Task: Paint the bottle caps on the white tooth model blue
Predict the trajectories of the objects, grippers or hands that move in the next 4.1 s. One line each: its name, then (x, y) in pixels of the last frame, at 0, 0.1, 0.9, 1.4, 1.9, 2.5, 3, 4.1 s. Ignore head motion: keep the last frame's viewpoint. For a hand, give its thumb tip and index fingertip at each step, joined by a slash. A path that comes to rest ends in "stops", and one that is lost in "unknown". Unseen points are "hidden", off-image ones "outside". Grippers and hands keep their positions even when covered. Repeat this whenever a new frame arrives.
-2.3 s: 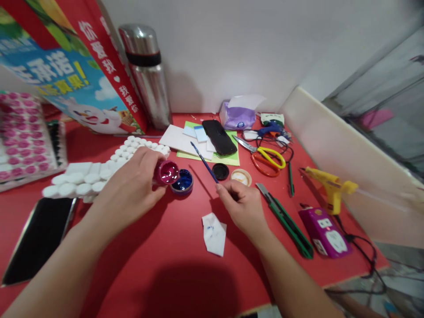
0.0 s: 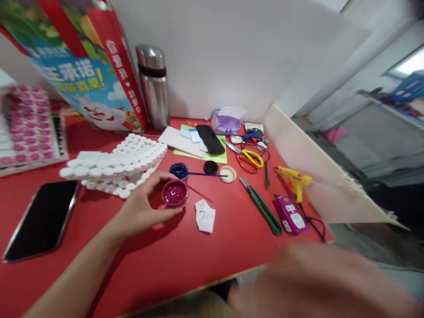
small jar of magenta paint: (175, 194) (179, 199) (192, 206) (191, 204) (195, 207) (194, 208) (192, 204) (158, 139)
black round jar lid: (211, 167) (211, 167) (215, 165) (226, 186) (211, 204) (199, 204) (192, 198) (159, 128)
left hand: (184, 205)/(178, 182) (186, 210)/(181, 187) (198, 219)/(194, 195) (197, 215)/(194, 194) (200, 217)/(199, 198) (201, 221)/(196, 187) (196, 213)/(188, 180) (176, 151)/(144, 114)

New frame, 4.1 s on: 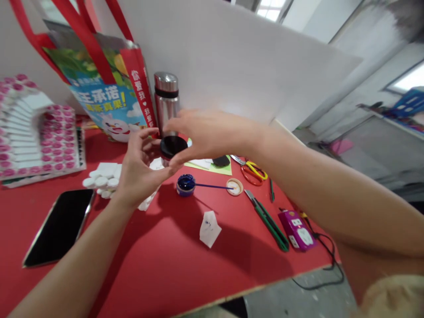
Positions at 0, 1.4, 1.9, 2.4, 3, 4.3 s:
small jar of magenta paint: (172, 155) (186, 158) (186, 152) (197, 119) (187, 135) (188, 139)
black round jar lid: (174, 146) (185, 147) (185, 142) (197, 109) (186, 126) (188, 132)
left hand: (187, 166)/(161, 133) (192, 160)/(176, 138) (188, 155)/(172, 131) (182, 184)/(174, 162) (185, 196)/(174, 170) (193, 196)/(188, 171)
right hand: (169, 162)/(174, 144) (184, 157)/(193, 150) (179, 156)/(185, 125) (194, 120)/(200, 104) (184, 135)/(190, 125) (208, 182)/(207, 189)

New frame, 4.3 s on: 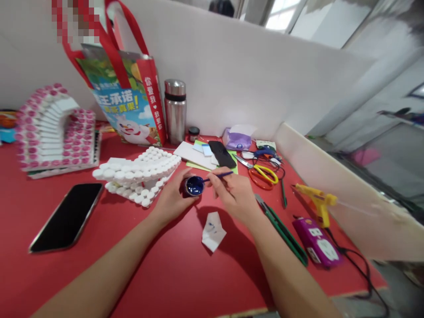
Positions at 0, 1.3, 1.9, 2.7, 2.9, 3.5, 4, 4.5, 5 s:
left hand: (197, 196)/(192, 170) (200, 199)/(198, 182) stops

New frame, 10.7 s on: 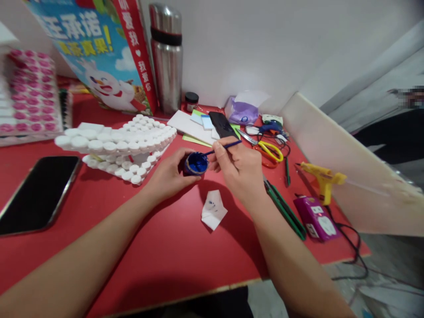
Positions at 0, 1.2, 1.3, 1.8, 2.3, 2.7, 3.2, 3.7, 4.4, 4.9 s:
thin blue paintbrush: (219, 149) (220, 152) (221, 149) (219, 150) (220, 152) (220, 156) (223, 152) (233, 145) (225, 153) (223, 152)
right hand: (215, 143)/(212, 154) (212, 145)/(211, 158) (213, 144)/(212, 155) (212, 145)/(210, 156) (211, 145)/(211, 160) (214, 147)/(216, 162) (217, 144)/(217, 157) (234, 129)/(232, 146) (222, 145)/(220, 154) (219, 144)/(217, 155)

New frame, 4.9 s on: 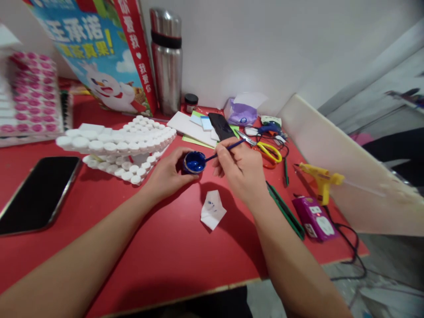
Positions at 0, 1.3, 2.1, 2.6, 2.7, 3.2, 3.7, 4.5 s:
thin blue paintbrush: (222, 152) (226, 151) (227, 150) (222, 151) (226, 149) (218, 149) (215, 143) (218, 147)
right hand: (218, 144)/(216, 155) (225, 142)/(222, 152) (223, 144)/(219, 151) (219, 142)/(216, 154) (222, 141)/(218, 152) (215, 141)/(213, 150) (208, 137)/(209, 147) (215, 140)/(215, 152)

